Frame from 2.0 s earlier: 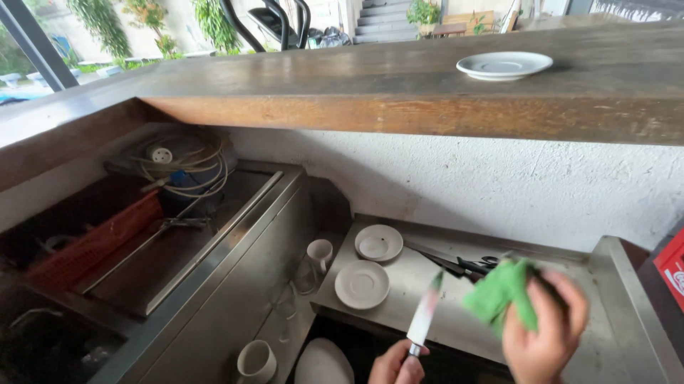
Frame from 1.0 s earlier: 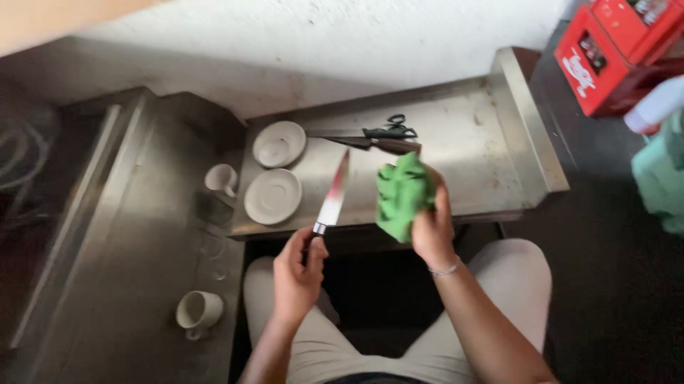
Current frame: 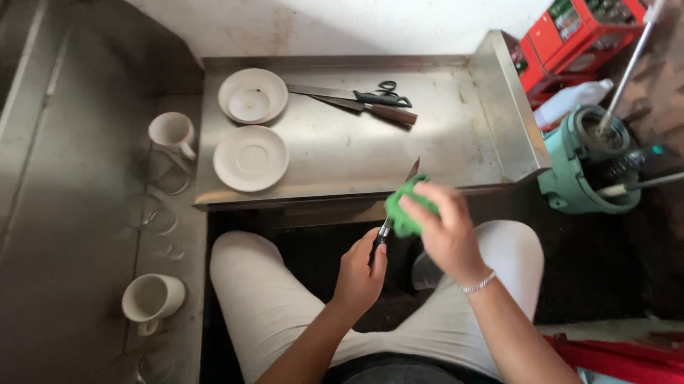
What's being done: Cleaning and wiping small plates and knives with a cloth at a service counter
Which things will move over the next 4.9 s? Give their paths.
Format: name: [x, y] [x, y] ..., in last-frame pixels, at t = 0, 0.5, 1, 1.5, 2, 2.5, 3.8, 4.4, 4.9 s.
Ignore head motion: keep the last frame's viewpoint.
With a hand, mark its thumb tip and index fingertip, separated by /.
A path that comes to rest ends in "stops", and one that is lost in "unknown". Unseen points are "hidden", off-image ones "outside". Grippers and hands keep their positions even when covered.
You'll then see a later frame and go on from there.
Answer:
green cloth: [408, 208] [420, 221] [365, 202] [284, 226] [376, 210] [385, 219] [359, 249] [334, 236] [375, 261]
short black-handled kitchen knife: [390, 220] [397, 228] [336, 228] [268, 250] [356, 238] [314, 200] [343, 159] [448, 137] [453, 138]
left hand: [385, 246]/[382, 227] [382, 258]/[387, 238] [332, 274]/[331, 253] [285, 294]/[277, 271] [353, 270]/[350, 250] [307, 223]/[324, 221] [347, 195]/[339, 167] [455, 164]/[450, 147] [453, 165]/[456, 142]
right hand: [413, 204]/[397, 198] [431, 231]/[417, 213] [375, 211]/[359, 195] [300, 228]/[275, 228] [390, 213]/[375, 192] [385, 210]/[385, 187] [363, 247]/[351, 228] [374, 238]/[369, 226] [357, 234]/[352, 225]

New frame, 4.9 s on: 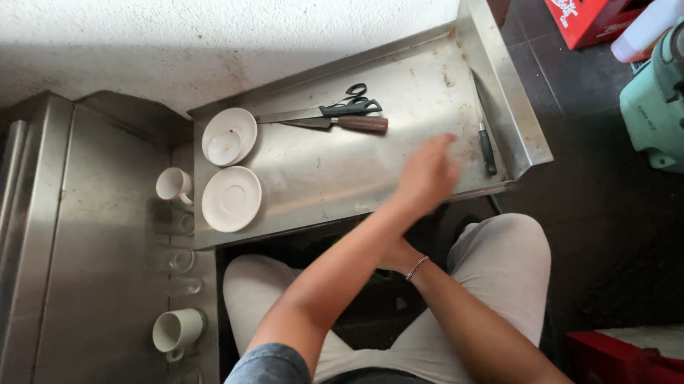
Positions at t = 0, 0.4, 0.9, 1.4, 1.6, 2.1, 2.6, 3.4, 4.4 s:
green cloth: [382, 275] [356, 261] [356, 257] [351, 258] [348, 260] [336, 238] [360, 207] [319, 205] [263, 220]
knife with brown wooden handle: [333, 123] [325, 124] [318, 134] [255, 192] [222, 212] [256, 249] [254, 258] [241, 258] [241, 260]
left hand: [454, 162]/[453, 134] [358, 136]/[366, 115] [353, 155]/[353, 137] [241, 218]/[254, 219] [251, 276]/[218, 234] [283, 277]/[275, 244] [283, 279]/[282, 252] [261, 263]/[269, 244] [261, 271]/[277, 274]
right hand: [359, 248]/[355, 237] [345, 251]/[336, 231] [349, 248]/[342, 230] [348, 248]/[343, 234] [350, 252]/[337, 236] [340, 228]/[332, 207] [362, 203]/[361, 186] [317, 191]/[322, 171] [264, 204]/[268, 186]

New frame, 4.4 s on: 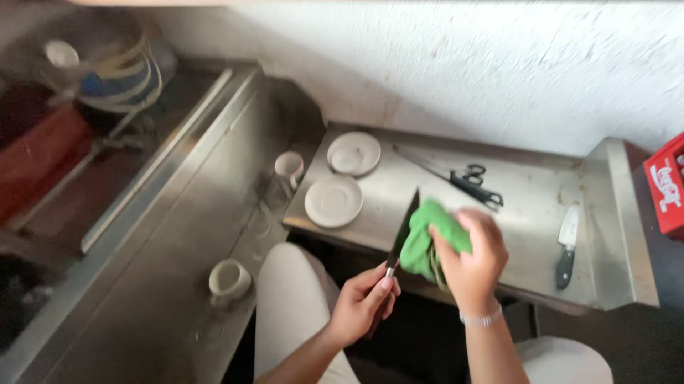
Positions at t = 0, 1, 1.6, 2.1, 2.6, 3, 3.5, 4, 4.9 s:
green cloth: [431, 239] [412, 245] [458, 213] [455, 209] [470, 205] [480, 202] [490, 205] [452, 223] [423, 237]
knife with brown wooden handle: [393, 261] [387, 263] [390, 284] [360, 266] [324, 235] [324, 229] [329, 228] [347, 239] [386, 247]
left hand: [389, 280]/[399, 289] [384, 286]/[387, 294] [377, 307]/[375, 331] [346, 286]/[364, 271] [328, 265]/[322, 226] [321, 257]/[319, 220] [325, 262]/[322, 224] [350, 271]/[339, 232] [362, 292]/[376, 262]
right hand: [434, 227]/[457, 216] [419, 234]/[426, 222] [468, 201]/[484, 205] [466, 197]/[468, 191] [488, 200]/[479, 186] [531, 196]/[498, 174] [523, 202]/[481, 174] [441, 224]/[467, 200] [411, 237]/[426, 220]

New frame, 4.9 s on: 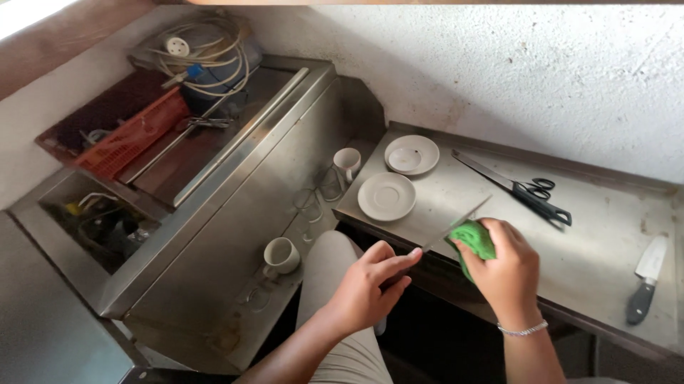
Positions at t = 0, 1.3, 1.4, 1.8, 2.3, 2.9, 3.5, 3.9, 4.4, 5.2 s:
green cloth: [472, 242] [480, 242] [480, 242] [480, 244] [481, 244] [485, 246] stops
right hand: [461, 241]/[478, 225] [466, 239]/[486, 226] [466, 239]/[485, 226] [467, 239]/[486, 226] [467, 239]/[488, 226] [471, 242]/[491, 228] stops

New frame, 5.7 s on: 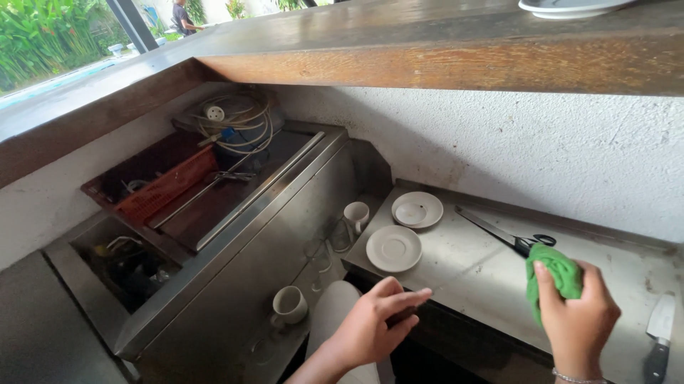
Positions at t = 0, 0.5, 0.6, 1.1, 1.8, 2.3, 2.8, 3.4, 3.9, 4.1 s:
green cloth: [553, 275] [480, 290] [511, 280] [540, 285] [627, 300] [593, 307] [627, 303] [619, 303] [601, 302] [591, 299]
knife with brown wooden handle: [440, 285] [445, 281] [448, 288] [429, 284] [429, 285] [425, 288] [390, 268] [412, 261] [411, 262] [406, 257]
left hand: [411, 321]/[429, 296] [417, 316]/[436, 292] [416, 322]/[436, 298] [407, 317]/[413, 289] [407, 320]/[418, 291] [403, 322]/[414, 292] [377, 287]/[385, 282] [397, 302]/[392, 278] [404, 296]/[402, 279] [403, 293]/[399, 282]
right hand: [541, 267]/[569, 268] [467, 292]/[496, 273] [502, 281]/[530, 272] [532, 281]/[564, 279] [632, 299]/[662, 292] [607, 318]/[616, 301] [655, 311]/[671, 297] [642, 307]/[657, 296] [614, 304]/[636, 296] [596, 303]/[623, 291]

